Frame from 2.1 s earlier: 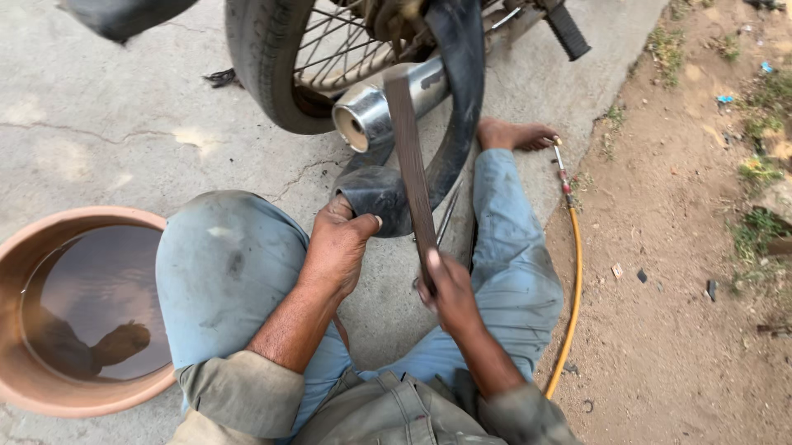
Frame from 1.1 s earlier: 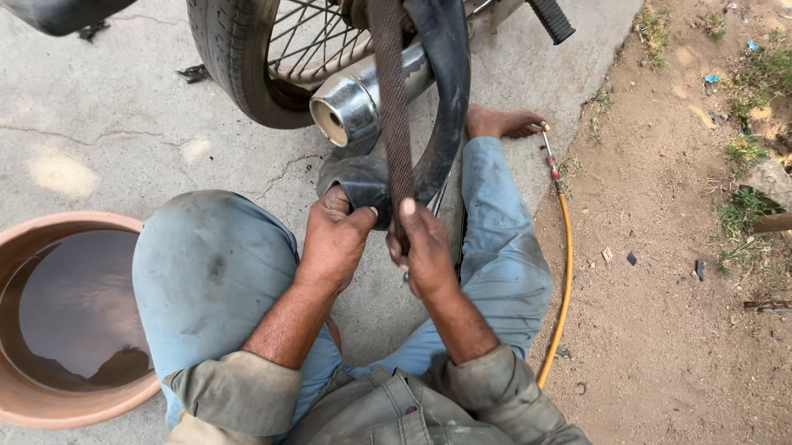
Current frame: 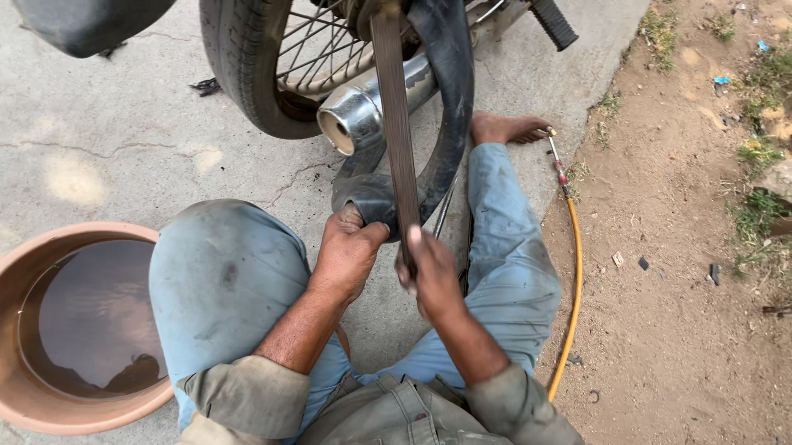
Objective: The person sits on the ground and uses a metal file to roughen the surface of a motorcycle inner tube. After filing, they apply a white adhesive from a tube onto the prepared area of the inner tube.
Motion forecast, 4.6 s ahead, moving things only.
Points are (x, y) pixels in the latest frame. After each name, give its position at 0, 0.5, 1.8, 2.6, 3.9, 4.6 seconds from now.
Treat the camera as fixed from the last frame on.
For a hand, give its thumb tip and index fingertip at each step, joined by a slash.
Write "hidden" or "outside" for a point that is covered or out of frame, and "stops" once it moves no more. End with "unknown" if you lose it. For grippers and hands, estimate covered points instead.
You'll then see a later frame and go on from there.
long flat metal file: (398, 138) (397, 203) (406, 111) (412, 254) (402, 243) (395, 190)
left hand: (385, 227)/(395, 216) (379, 227)/(392, 209) (382, 231)/(393, 213) (372, 227)/(377, 207) (376, 224)/(385, 204) (376, 220)/(376, 204)
right hand: (417, 233)/(405, 258) (414, 269)/(405, 297) (420, 219)/(405, 246) (438, 305)/(427, 332) (420, 301)/(411, 325) (413, 260)/(402, 287)

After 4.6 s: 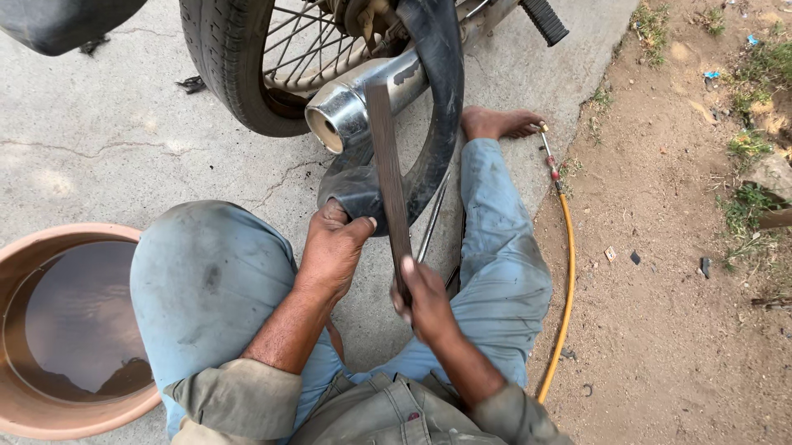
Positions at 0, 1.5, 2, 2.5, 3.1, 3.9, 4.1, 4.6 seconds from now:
long flat metal file: (391, 192) (441, 122) (442, 118) (416, 185) (402, 132) (415, 269) (393, 167) (396, 239)
black rubber inner tube: (441, 141) (457, 141) (459, 138) (452, 143) (440, 140) (451, 154) (447, 148) (443, 147)
left hand: (372, 222)/(372, 206) (379, 230)/(385, 207) (380, 229)/(388, 210) (380, 232)/(374, 197) (378, 221)/(380, 202) (382, 223)/(387, 200) (385, 224)/(392, 211) (374, 220)/(378, 207)
right hand: (410, 263)/(399, 289) (409, 197)/(419, 200) (408, 194)/(416, 199) (444, 260)/(438, 268) (421, 225)/(413, 246) (442, 324)/(433, 343) (413, 254)/(402, 276) (417, 299)/(410, 322)

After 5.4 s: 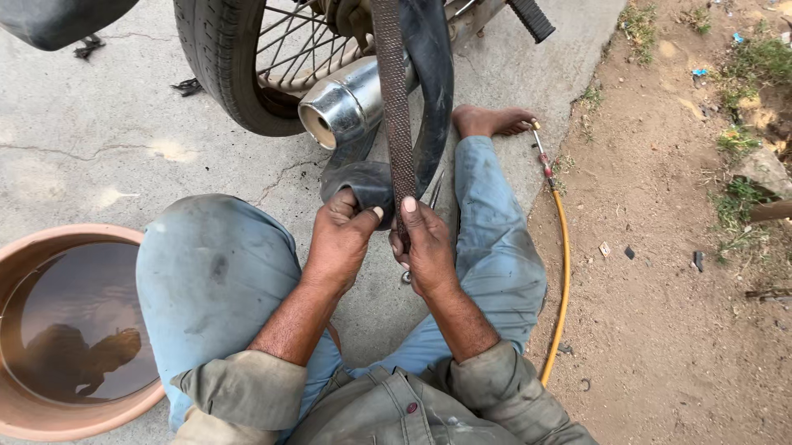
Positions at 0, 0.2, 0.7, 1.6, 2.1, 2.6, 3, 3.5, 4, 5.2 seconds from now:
long flat metal file: (396, 111) (414, 236) (404, 171) (397, 177) (412, 237) (409, 213) (385, 111) (374, 126) (383, 175) (389, 175)
left hand: (378, 211)/(384, 199) (375, 214)/(379, 193) (372, 209)/(372, 190) (377, 190)/(378, 182) (374, 191)/(376, 175) (371, 194)/(373, 175) (369, 194)/(372, 175) (369, 197)/(373, 183) (372, 200)/(374, 192) (374, 206)/(381, 190)
right hand: (412, 212)/(402, 237) (440, 296)/(433, 321) (423, 248)/(413, 276) (420, 254)/(414, 279) (434, 285)/(427, 305) (437, 274)/(432, 297) (405, 200)/(395, 226) (398, 210)/(388, 234) (405, 245)/(398, 271) (408, 246)/(398, 274)

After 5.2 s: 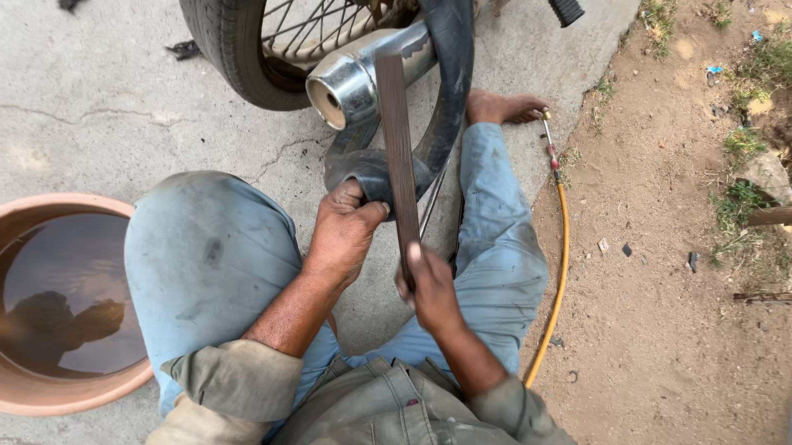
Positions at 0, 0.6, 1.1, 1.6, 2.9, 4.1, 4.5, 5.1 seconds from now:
long flat metal file: (401, 171) (395, 162) (409, 229) (420, 255) (404, 225) (410, 227) (415, 209) (411, 205)
right hand: (417, 247)/(404, 274) (409, 238)/(397, 266) (423, 292)/(415, 317) (442, 303)/(433, 324) (419, 289)/(410, 313) (427, 294)/(414, 308) (436, 275)/(429, 298) (433, 273)/(426, 298)

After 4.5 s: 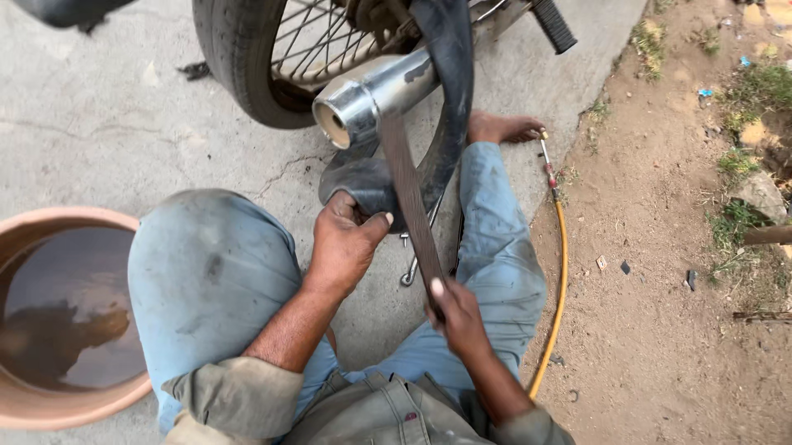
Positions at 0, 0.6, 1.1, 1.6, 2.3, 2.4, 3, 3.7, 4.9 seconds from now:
long flat metal file: (415, 216) (410, 212) (402, 122) (396, 116) (425, 148) (422, 203) (436, 205) (414, 254) (421, 254)
right hand: (436, 281)/(429, 304) (433, 279)/(426, 305) (417, 222)/(407, 250) (415, 216)/(400, 237) (435, 236)/(424, 261) (443, 267)/(435, 291) (451, 270)/(444, 301) (438, 305)/(430, 327) (447, 307)/(439, 330)

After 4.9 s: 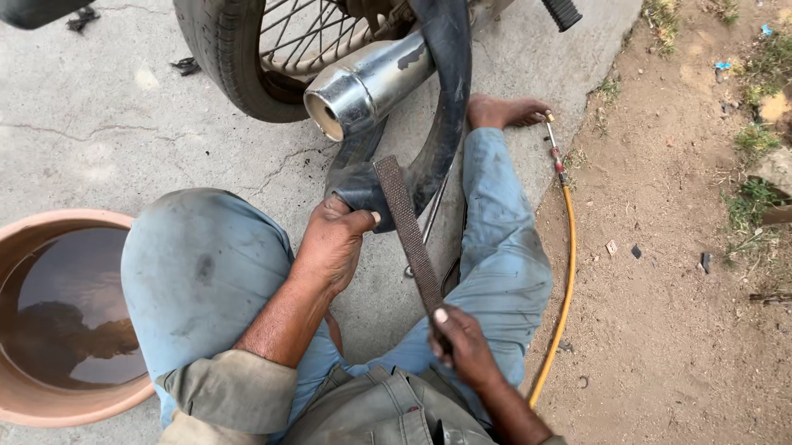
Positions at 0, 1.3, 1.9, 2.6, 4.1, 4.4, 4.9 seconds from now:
long flat metal file: (415, 250) (402, 223) (398, 214) (394, 134) (406, 229) (398, 137) (397, 216)
right hand: (442, 302)/(434, 325) (417, 287)/(407, 311) (414, 279)/(402, 304) (404, 220)/(390, 250) (432, 291)/(426, 316) (406, 228)/(391, 256) (409, 284)/(400, 309)

